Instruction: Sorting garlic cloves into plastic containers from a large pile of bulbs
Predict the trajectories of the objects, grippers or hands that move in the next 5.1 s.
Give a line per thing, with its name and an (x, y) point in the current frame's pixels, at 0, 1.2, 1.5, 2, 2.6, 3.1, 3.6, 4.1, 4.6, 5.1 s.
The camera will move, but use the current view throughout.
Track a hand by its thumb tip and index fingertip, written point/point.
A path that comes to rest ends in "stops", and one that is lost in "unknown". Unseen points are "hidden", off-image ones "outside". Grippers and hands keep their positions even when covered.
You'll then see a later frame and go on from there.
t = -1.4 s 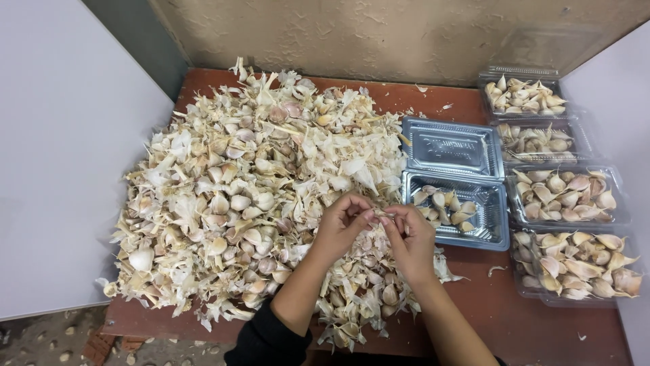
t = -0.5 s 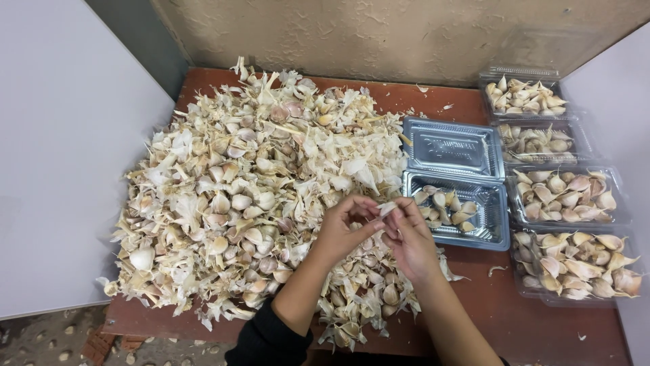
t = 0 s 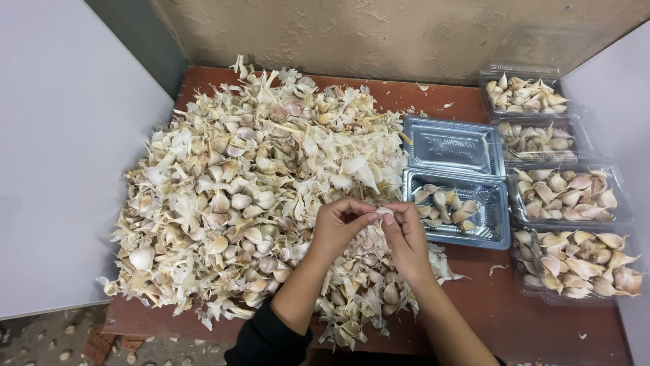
small pale garlic clove: (383, 211) (385, 218) (384, 217) (385, 217) (385, 216) (391, 218) (408, 217) (427, 222) (386, 219) hidden
left hand: (377, 214)/(374, 205) (382, 218)/(380, 217) (372, 210)/(371, 210) (370, 210)/(368, 210) (364, 206)/(363, 206) (380, 222)/(382, 219) (377, 218)/(368, 209) (394, 234)/(391, 216) (381, 221)/(378, 216) (341, 193)/(352, 194)
right hand: (391, 215)/(385, 208) (390, 215)/(385, 210) (378, 221)/(381, 209) (381, 221)/(378, 209) (383, 220)/(382, 208) (393, 218)/(382, 208) (402, 219)/(401, 207) (468, 201)/(427, 185) (386, 222)/(376, 209) (416, 215)/(411, 200)

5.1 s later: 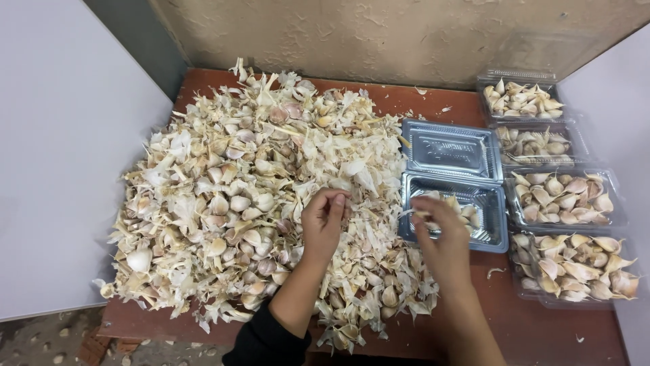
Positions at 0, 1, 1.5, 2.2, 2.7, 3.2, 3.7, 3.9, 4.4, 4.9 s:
slender cream garlic clove: hidden hidden (379, 213) (383, 217) (390, 210) (395, 211) (394, 213) (382, 213) (385, 216) (382, 224)
left hand: (341, 196)/(351, 197) (322, 188)/(335, 191) (374, 220)/(370, 199) (372, 224)/(373, 205) (368, 213)/(369, 207) (359, 204)/(358, 197) (369, 212)/(365, 207) (371, 216)/(368, 211) (360, 207)/(362, 195) (378, 227)/(383, 219)
right hand: (415, 218)/(411, 203) (352, 240)/(344, 224) (368, 225)/(369, 210) (382, 221)/(377, 204) (390, 211)/(380, 200) (394, 216)/(391, 213) (389, 214)/(387, 209) (376, 220)/(376, 209) (381, 221)/(374, 212) (381, 229)/(377, 220)

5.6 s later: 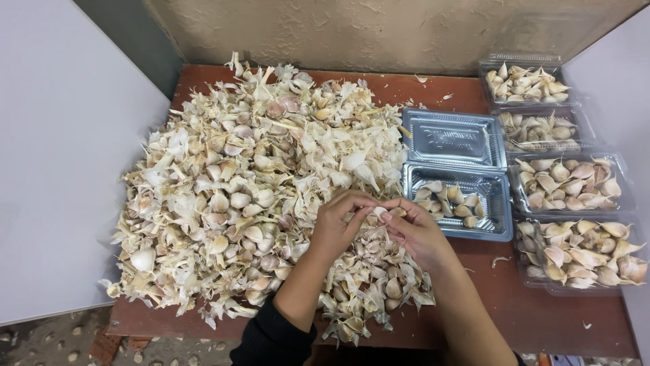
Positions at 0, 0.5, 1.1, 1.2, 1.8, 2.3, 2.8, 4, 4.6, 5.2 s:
left hand: (371, 206)/(376, 206) (361, 201)/(366, 198) (383, 221)/(385, 204) (382, 221)/(381, 206) (371, 210)/(373, 195) (379, 216)/(383, 213) (363, 200)/(367, 198) (375, 213)/(378, 207) (375, 233)/(378, 226) (358, 206)/(363, 188)
right hand: (384, 216)/(377, 206) (381, 212)/(372, 201) (387, 211)/(385, 207) (386, 211)/(384, 208) (397, 209)/(383, 192) (396, 208)/(395, 197) (395, 214)/(386, 201) (389, 218)/(393, 208) (400, 227)/(401, 209) (374, 240)/(371, 226)

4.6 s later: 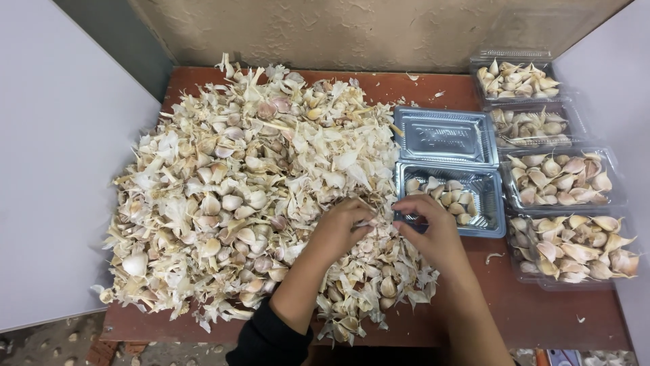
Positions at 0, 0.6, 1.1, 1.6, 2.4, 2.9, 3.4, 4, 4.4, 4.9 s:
plump yellowish garlic clove: hidden hidden hidden hidden hidden hidden (376, 260) (372, 258) (367, 210) (365, 203)
left hand: (369, 232)/(371, 225) (350, 205)/(355, 187) (346, 202)/(359, 188) (375, 226)/(376, 210) (360, 206)/(365, 203) (356, 207)/(360, 199) (355, 205)/(358, 197) (355, 205)/(358, 197) (371, 217)/(362, 194) (355, 201)/(353, 196)
right hand: (393, 225)/(394, 208) (368, 238)/(364, 225) (365, 221)/(359, 213) (375, 216)/(384, 201) (425, 227)/(421, 214) (382, 287)/(362, 259) (397, 267)/(382, 242) (373, 266)/(363, 251) (364, 218)/(362, 205) (375, 215)/(372, 186)

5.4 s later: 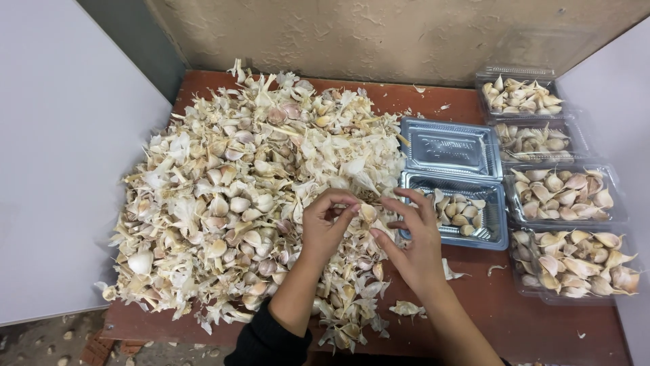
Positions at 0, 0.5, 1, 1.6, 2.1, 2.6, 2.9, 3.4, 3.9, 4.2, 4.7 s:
plump yellowish garlic clove: (368, 212) (376, 216) (393, 220) hidden hidden hidden hidden hidden hidden hidden hidden
left hand: (359, 204)/(355, 201) (371, 217)/(369, 205) (357, 207)/(359, 207) (359, 204)/(360, 205) (362, 206)/(362, 207) (377, 228)/(378, 215) (372, 216)/(369, 209) (373, 220)/(368, 208) (373, 218)/(372, 208) (377, 225)/(374, 209) (378, 226)/(375, 214)
right hand: (373, 227)/(382, 200) (381, 227)/(382, 212) (404, 216)/(390, 214) (389, 256)/(381, 243) (375, 251)/(370, 233) (385, 231)/(387, 217) (390, 217)/(384, 211) (375, 229)/(378, 217) (386, 222)/(385, 217) (385, 222)/(384, 214) (392, 222)/(391, 215)

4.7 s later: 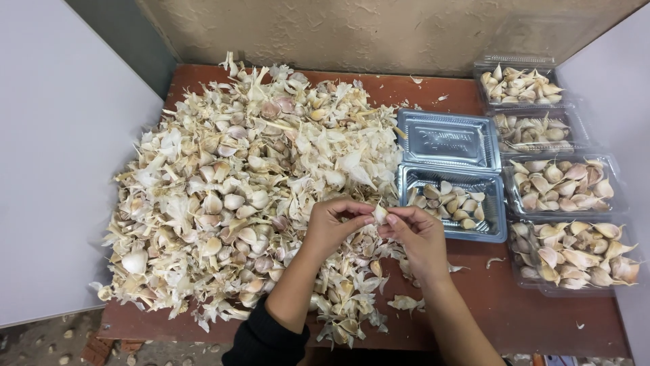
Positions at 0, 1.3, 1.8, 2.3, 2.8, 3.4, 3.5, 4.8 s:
left hand: (375, 222)/(372, 209) (360, 206)/(367, 203) (380, 234)/(384, 221) (357, 203)/(361, 195) (380, 229)/(376, 220) (376, 221)/(371, 217) (377, 220)/(371, 217) (365, 204)/(360, 204)
right hand: (390, 217)/(388, 210) (371, 255)/(369, 239) (377, 235)/(384, 220) (375, 231)/(379, 216) (385, 224)/(387, 210) (393, 221)/(389, 210) (387, 225)/(390, 212) (367, 266)/(358, 260)

